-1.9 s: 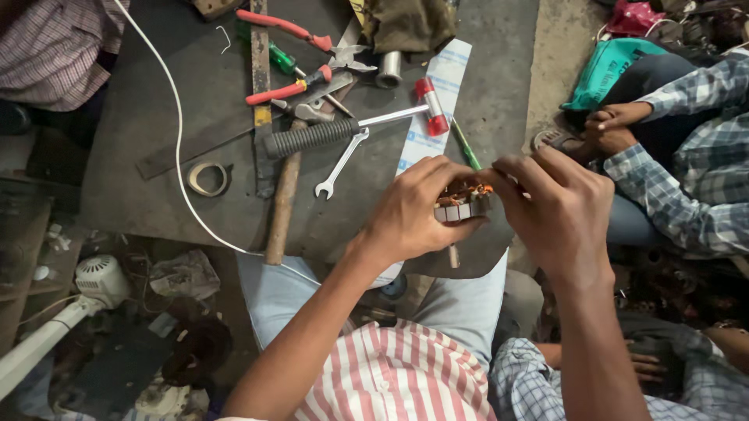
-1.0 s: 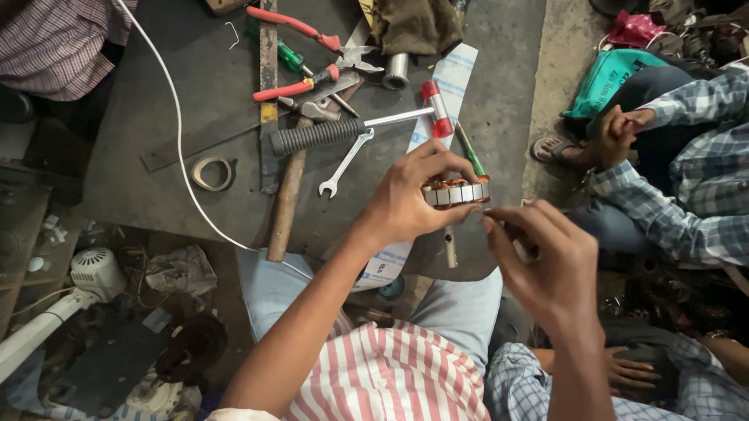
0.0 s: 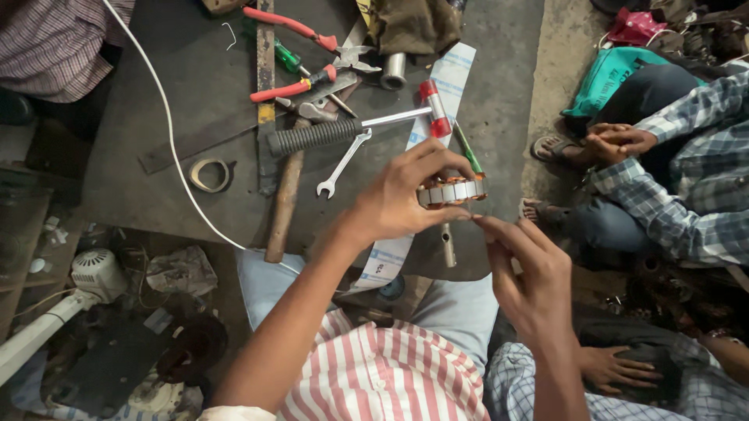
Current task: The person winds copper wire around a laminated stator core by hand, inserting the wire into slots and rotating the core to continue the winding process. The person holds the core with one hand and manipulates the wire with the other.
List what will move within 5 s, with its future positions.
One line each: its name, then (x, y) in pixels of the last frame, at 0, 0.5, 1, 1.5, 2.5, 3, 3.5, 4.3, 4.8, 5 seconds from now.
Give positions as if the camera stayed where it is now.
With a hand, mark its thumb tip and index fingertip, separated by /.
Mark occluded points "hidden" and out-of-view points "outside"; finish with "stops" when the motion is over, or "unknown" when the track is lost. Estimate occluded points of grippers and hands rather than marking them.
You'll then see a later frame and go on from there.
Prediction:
laminated stator core with copper windings: (451, 191) (454, 187) (459, 201) (460, 208) (458, 208) (453, 188) (456, 180) (462, 177) stops
thin copper wire: (469, 213) (497, 201) hidden hidden (484, 224) (471, 210) (478, 215) (480, 224) stops
left hand: (468, 218)/(469, 174) (465, 203)/(470, 173) (470, 214)/(469, 179) (479, 232)/(478, 180) (477, 227)/(475, 193) (461, 216)/(455, 170) (464, 197)/(465, 162) (466, 190)/(466, 163) (471, 195)/(470, 165) (473, 195)/(472, 164)
right hand: (494, 242)/(481, 215) (510, 211)/(509, 197) (494, 183)/(503, 172) (490, 190)/(502, 184) (493, 234)/(494, 223) (487, 239)/(480, 209) (491, 241)/(489, 222) (466, 294)/(451, 292) (584, 395)/(547, 399) (513, 313)/(457, 274)

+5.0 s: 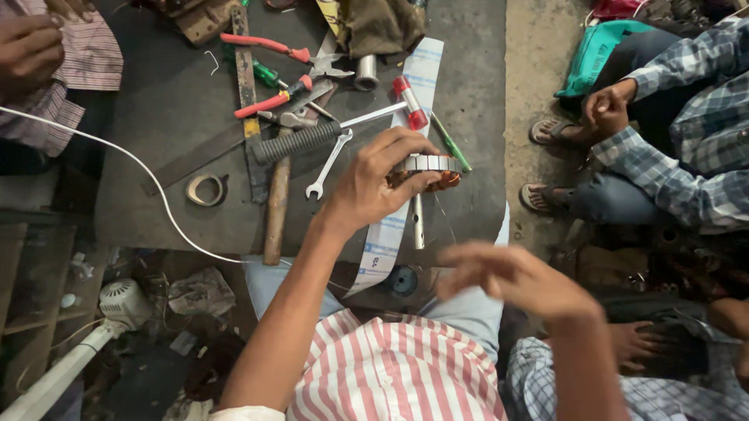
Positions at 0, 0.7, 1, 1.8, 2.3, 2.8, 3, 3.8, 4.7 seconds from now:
laminated stator core with copper windings: (426, 167) (424, 170) (423, 171) (429, 181) (424, 179) (421, 180) (422, 181) (428, 201) (414, 182)
thin copper wire: (442, 210) (455, 179) hidden hidden hidden (434, 208) (425, 212) (443, 222) (444, 213)
left hand: (436, 180)/(431, 150) (434, 180)/(427, 152) (433, 183)/(426, 156) (444, 193)/(433, 147) (437, 192)/(430, 162) (437, 196)/(428, 162) (437, 199)/(431, 160) (442, 217)/(439, 189) (431, 218)/(427, 166)
right hand: (481, 288)/(433, 259) (460, 184)/(462, 187) (458, 166)/(471, 161) (450, 141)/(451, 135) (452, 146)/(462, 147) (442, 218)/(450, 208) (435, 224)/(441, 215) (454, 246)/(457, 240) (459, 234)/(454, 219)

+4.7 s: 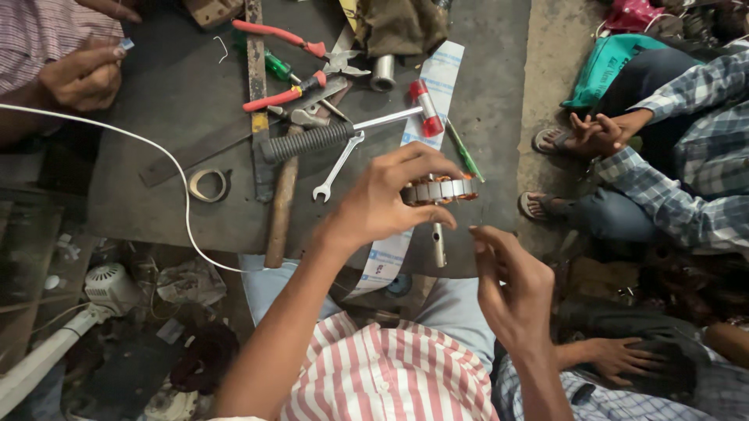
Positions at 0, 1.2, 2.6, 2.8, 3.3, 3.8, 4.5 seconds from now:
laminated stator core with copper windings: (440, 189) (447, 195) (442, 189) (441, 190) (447, 191) (448, 196) (452, 205)
thin copper wire: (468, 223) hidden (459, 211) (455, 211) (477, 203) hidden hidden
left hand: (455, 228)/(456, 174) (456, 209)/(452, 179) (456, 206)/(447, 175) (451, 219)/(445, 177) (464, 208)/(459, 177) (461, 206)/(456, 180) (468, 225)/(465, 173)
right hand: (480, 245)/(476, 230) (471, 158)/(478, 147) (474, 235)/(467, 215) (479, 240)/(465, 212) (496, 216)/(491, 201) (489, 183)/(501, 174) (475, 166)/(493, 166)

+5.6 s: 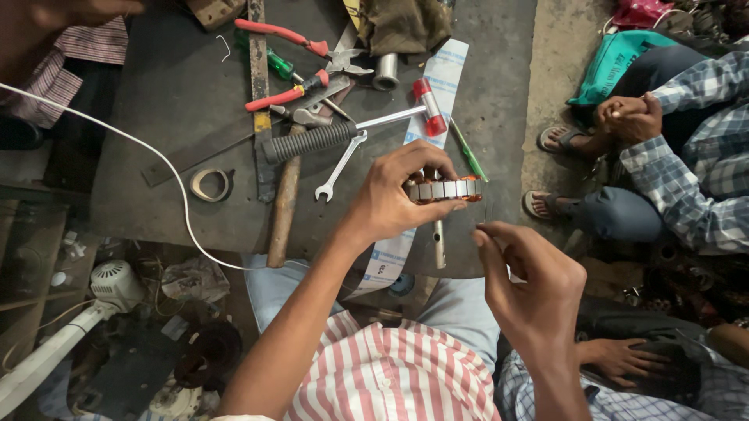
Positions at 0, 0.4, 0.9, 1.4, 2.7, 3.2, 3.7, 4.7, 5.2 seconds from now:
thin copper wire: (474, 221) (479, 216) (450, 226) (492, 192) hidden (446, 220) (454, 221) hidden hidden
left hand: (460, 203)/(447, 175) (459, 203)/(445, 172) (452, 214)/(449, 158) (449, 201)/(449, 170) (452, 203)/(448, 166) (450, 193)/(438, 164) (446, 216)/(437, 165) (447, 200)/(442, 170) (449, 203)/(448, 160)
right hand: (480, 236)/(485, 227) (488, 235)/(485, 230) (469, 251)/(462, 229) (505, 199)/(508, 190) (460, 133)/(481, 134) (453, 227)/(466, 221) (471, 248)/(460, 223) (468, 161)/(482, 154) (460, 152)/(462, 151)

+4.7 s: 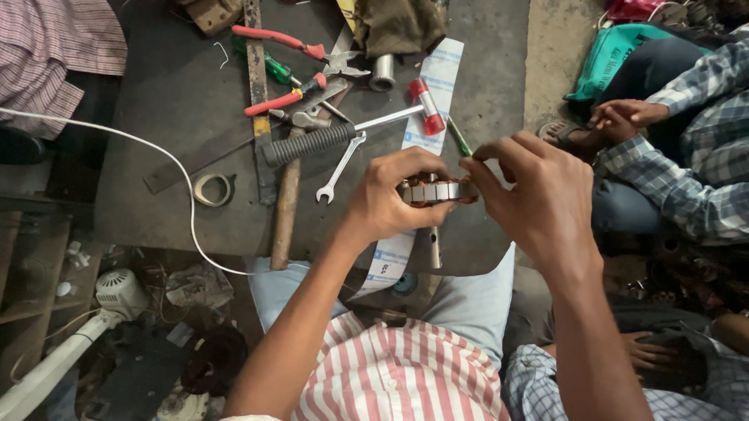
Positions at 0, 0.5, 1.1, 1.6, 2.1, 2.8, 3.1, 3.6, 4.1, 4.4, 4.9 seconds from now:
thin copper wire: hidden hidden hidden (448, 201) (455, 213) (495, 178) hidden hidden hidden hidden (451, 220)
left hand: (448, 203)/(442, 173) (451, 206)/(448, 163) (442, 200)/(432, 169) (450, 198)/(437, 166) (460, 211)/(456, 168) (454, 212)/(461, 184) (457, 216)/(463, 180) (453, 220)/(463, 173) (449, 220)/(450, 182) (450, 219)/(442, 186) (444, 218)/(442, 183)
right hand: (468, 163)/(481, 156) (460, 155)/(461, 154) (453, 178)/(462, 168) (462, 221)/(452, 201) (478, 235)/(464, 212) (509, 179)/(518, 173) (479, 167)/(488, 159) (472, 168)/(484, 163) (466, 183)/(478, 172) (467, 213)/(469, 195) (463, 242)/(461, 222)

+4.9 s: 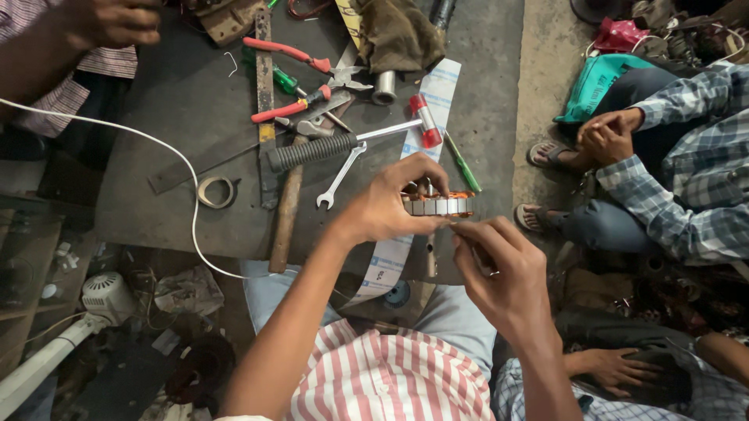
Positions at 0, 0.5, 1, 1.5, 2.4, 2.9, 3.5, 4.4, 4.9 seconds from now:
laminated stator core with copper windings: (438, 206) (438, 199) (440, 191) (440, 192) (440, 196) (450, 209) stops
thin copper wire: (449, 223) (464, 221) (455, 223) (469, 218) hidden hidden (475, 187) (500, 233) (469, 236)
left hand: (442, 223)/(441, 189) (447, 214)/(452, 187) (446, 201)/(444, 174) (447, 203)/(445, 176) (445, 211)/(443, 180) (463, 228)/(454, 179) (458, 231)/(455, 194) (463, 233)/(456, 197) (462, 228)/(463, 197)
right hand: (460, 245)/(458, 226) (485, 244)/(477, 224) (470, 300)/(464, 291) (478, 229)/(480, 222) (471, 160)/(476, 153) (464, 153)/(455, 137) (489, 182)/(494, 174) (520, 248)/(515, 242) (480, 254)/(476, 246)

